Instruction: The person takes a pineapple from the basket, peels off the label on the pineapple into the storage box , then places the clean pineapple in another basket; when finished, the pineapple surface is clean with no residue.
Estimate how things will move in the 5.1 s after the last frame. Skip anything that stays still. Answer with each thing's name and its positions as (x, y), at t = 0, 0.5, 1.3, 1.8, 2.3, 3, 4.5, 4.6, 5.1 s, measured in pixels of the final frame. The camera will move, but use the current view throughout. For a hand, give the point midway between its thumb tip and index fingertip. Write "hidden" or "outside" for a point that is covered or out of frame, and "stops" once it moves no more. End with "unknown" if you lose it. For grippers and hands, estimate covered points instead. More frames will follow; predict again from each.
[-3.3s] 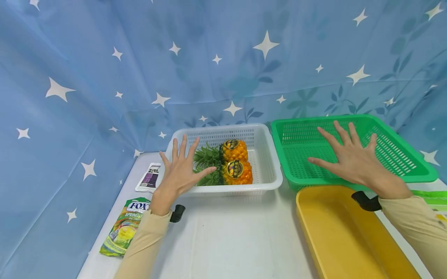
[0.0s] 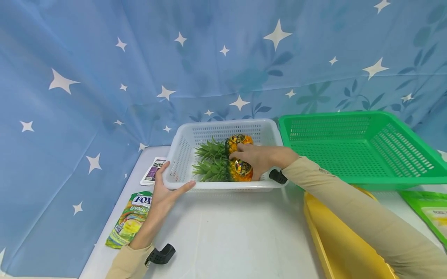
pineapple: (230, 170) (235, 169) (242, 163) (250, 226) (257, 227) (254, 224) stops
round black and gold label: (242, 167) (249, 162) (263, 156) (271, 217) (276, 221) (271, 217) (271, 218) (270, 218) (271, 215)
left hand: (182, 173) (182, 173) (182, 173) (181, 173) (181, 173) (179, 174) (249, 227) stops
right hand: (244, 170) (250, 167) (258, 165) (268, 223) (274, 229) (270, 223) (268, 223) (268, 222) (269, 217)

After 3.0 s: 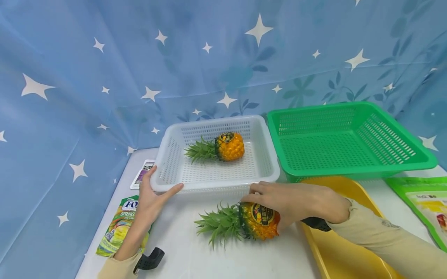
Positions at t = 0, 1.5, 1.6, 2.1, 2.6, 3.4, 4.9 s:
round black and gold label: (263, 213) (262, 214) (262, 214) (262, 211) (259, 213) (257, 213) (316, 209)
left hand: (168, 176) (241, 224) stops
right hand: (261, 218) (260, 219) (260, 218) (260, 213) (259, 213) (258, 212) (322, 207)

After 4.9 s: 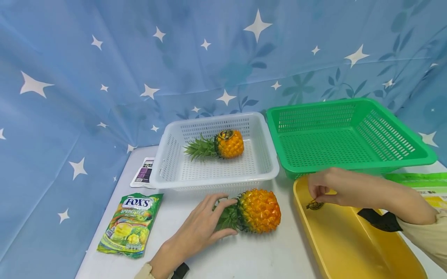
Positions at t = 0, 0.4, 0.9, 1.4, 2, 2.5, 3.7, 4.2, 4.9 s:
pineapple: (247, 212) (247, 212) (247, 212) (247, 212) (247, 213) (247, 213) (247, 214) (247, 217) (249, 221)
round black and gold label: (315, 205) (330, 211) (342, 214) (320, 215) (320, 215) (320, 216) hidden hidden hidden
right hand: (321, 203) (334, 208) (344, 209) (319, 211) (315, 209) (316, 214) (280, 213) (264, 216) (262, 221)

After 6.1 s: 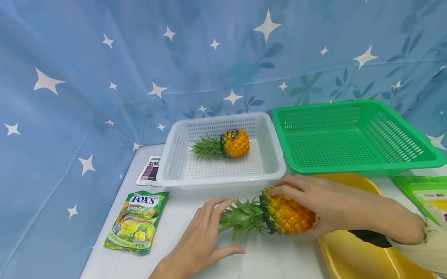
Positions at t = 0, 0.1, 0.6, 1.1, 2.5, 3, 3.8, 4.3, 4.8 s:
pineapple: (272, 212) (279, 205) (328, 152) (346, 126) (362, 149) (357, 149) (358, 150) (360, 151) (362, 150)
left hand: (243, 227) (240, 223) (262, 218) (306, 183) (305, 155) stops
right hand: (288, 216) (297, 208) (348, 157) (369, 134) (377, 150) (368, 150) (366, 149) (369, 153) (369, 144)

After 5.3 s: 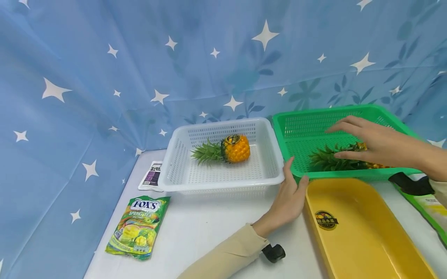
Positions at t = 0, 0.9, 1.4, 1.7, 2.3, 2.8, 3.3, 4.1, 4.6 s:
left hand: (304, 165) (183, 175) (177, 175) stops
right hand: (337, 146) (260, 148) (243, 137) (239, 139) (236, 146) (238, 151) (237, 156) (236, 156) (235, 146)

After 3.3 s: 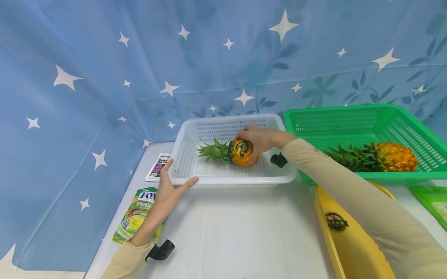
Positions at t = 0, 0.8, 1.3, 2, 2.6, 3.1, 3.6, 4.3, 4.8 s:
pineapple: (233, 153) (231, 152) (230, 141) (241, 168) (258, 231) (258, 224) (257, 218) stops
left hand: (185, 169) (185, 168) (185, 169) (184, 169) (185, 169) (184, 169) (184, 170) (241, 197) (255, 220)
right hand: (245, 152) (245, 152) (245, 142) (261, 167) (276, 230) (273, 224) (272, 217) stops

